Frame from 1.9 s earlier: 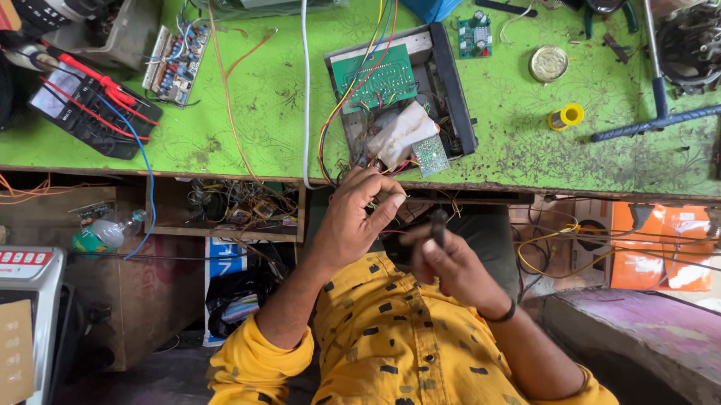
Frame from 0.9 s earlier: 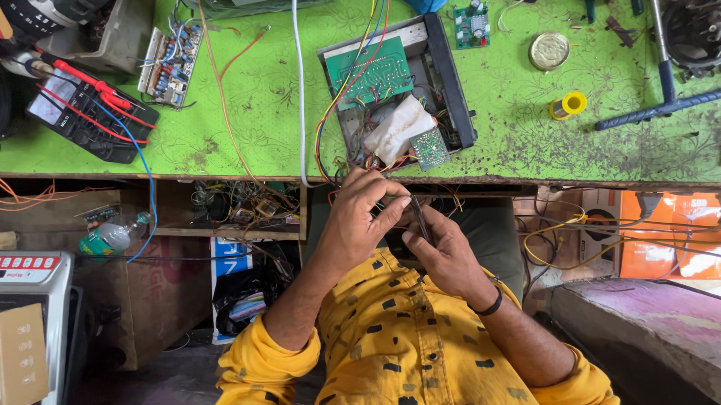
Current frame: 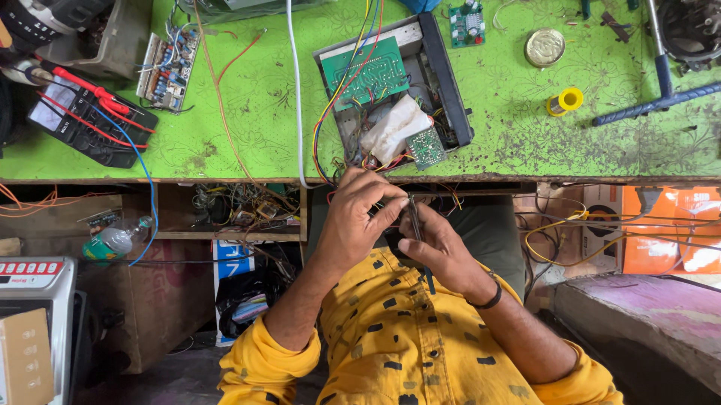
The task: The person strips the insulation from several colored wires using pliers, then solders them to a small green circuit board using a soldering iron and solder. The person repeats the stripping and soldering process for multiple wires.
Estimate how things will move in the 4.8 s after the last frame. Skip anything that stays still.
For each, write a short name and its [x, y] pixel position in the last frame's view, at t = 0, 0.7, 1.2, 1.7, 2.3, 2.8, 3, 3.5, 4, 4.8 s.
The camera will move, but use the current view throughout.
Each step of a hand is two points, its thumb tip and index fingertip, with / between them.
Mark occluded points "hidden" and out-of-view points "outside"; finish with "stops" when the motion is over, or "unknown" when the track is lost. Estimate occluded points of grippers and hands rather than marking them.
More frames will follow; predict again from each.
red-handled wire stripping pliers: [415, 222] [412, 223] [412, 218] [426, 314] [418, 217] [418, 213] [419, 213] [418, 207] [416, 210] [478, 204]
left hand: [405, 202]/[400, 194] [402, 211]/[396, 202] [401, 208]/[393, 201] [397, 203]/[395, 192] [400, 199]/[396, 188] [402, 200]/[396, 188] [402, 199]/[397, 189] [399, 195]/[395, 184] [397, 196]/[394, 187] [393, 189]/[389, 185]
right hand: [404, 245]/[401, 227] [400, 239]/[412, 246] [402, 233]/[405, 237] [410, 327]/[401, 325] [406, 233]/[402, 217] [409, 229]/[407, 216] [413, 230]/[410, 227] [413, 219]/[417, 190] [413, 223]/[421, 214] [459, 207]/[468, 201]

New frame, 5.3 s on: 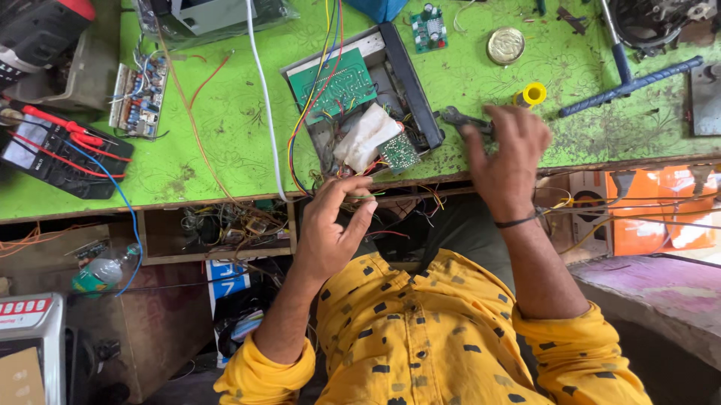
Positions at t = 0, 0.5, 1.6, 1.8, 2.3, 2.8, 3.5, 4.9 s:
round flux tin: [505, 46] [501, 38] [402, 208] [399, 209] [400, 213] [586, 54] [560, 47] [560, 47]
left hand: [371, 204]/[365, 181] [356, 189]/[344, 167] [375, 202]/[375, 185] [376, 202]/[376, 185] [375, 205]/[377, 189] [371, 200]/[369, 181] [368, 199]/[367, 186] [361, 197]/[364, 186]
right hand: [473, 128]/[493, 112] [492, 50]/[515, 2] [436, 198]/[400, 182] [431, 201]/[396, 185] [432, 196]/[395, 186] [572, 62]/[603, 44] [484, 143]/[517, 123] outside

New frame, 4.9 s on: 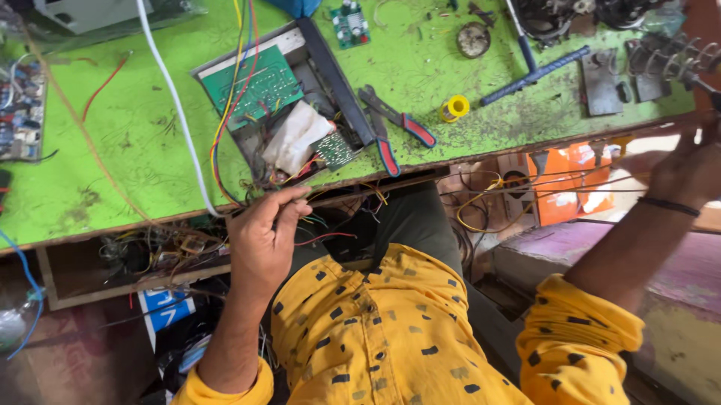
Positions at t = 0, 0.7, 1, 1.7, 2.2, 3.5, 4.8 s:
blue soldering iron: [710, 92] [583, 174] [565, 160] [556, 156] [448, 173] [425, 170] [424, 166]
thin colored wires: [309, 198] [312, 201] [313, 198] [315, 199] [325, 191] [333, 199] [331, 197]
left hand: [299, 201]/[301, 189] [308, 200]/[303, 193] [309, 199]/[303, 193] [312, 200]/[306, 192] [321, 194]/[322, 188] [331, 206]/[326, 201] [330, 205]/[324, 201]
right hand: outside/[700, 100] [597, 158]/[597, 171] [574, 142]/[580, 150] [569, 142]/[576, 150] [476, 148]/[472, 157] [449, 144]/[441, 157] [448, 140]/[440, 152]

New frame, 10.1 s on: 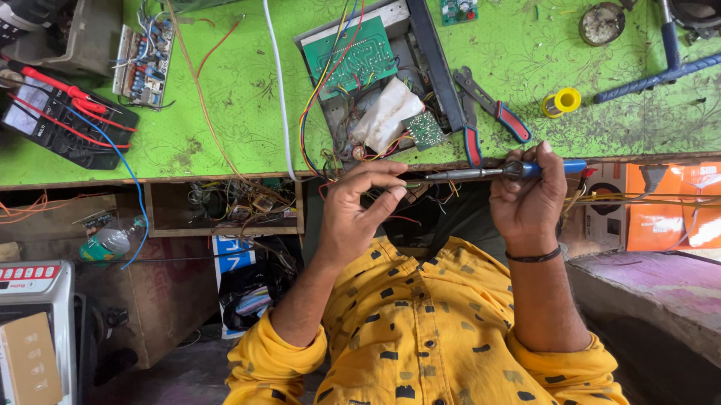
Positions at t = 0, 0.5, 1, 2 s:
blue soldering iron: [513, 171] [506, 172] [507, 172] [682, 204]
thin colored wires: [406, 185] [408, 185] [408, 185] [398, 170]
left hand: [400, 192]/[402, 187] [404, 191]/[402, 184] [404, 192]/[402, 185] [394, 178]/[388, 163]
right hand: [548, 146]/[535, 157] [542, 147]/[530, 160] [541, 148]/[530, 159] outside/[708, 199]

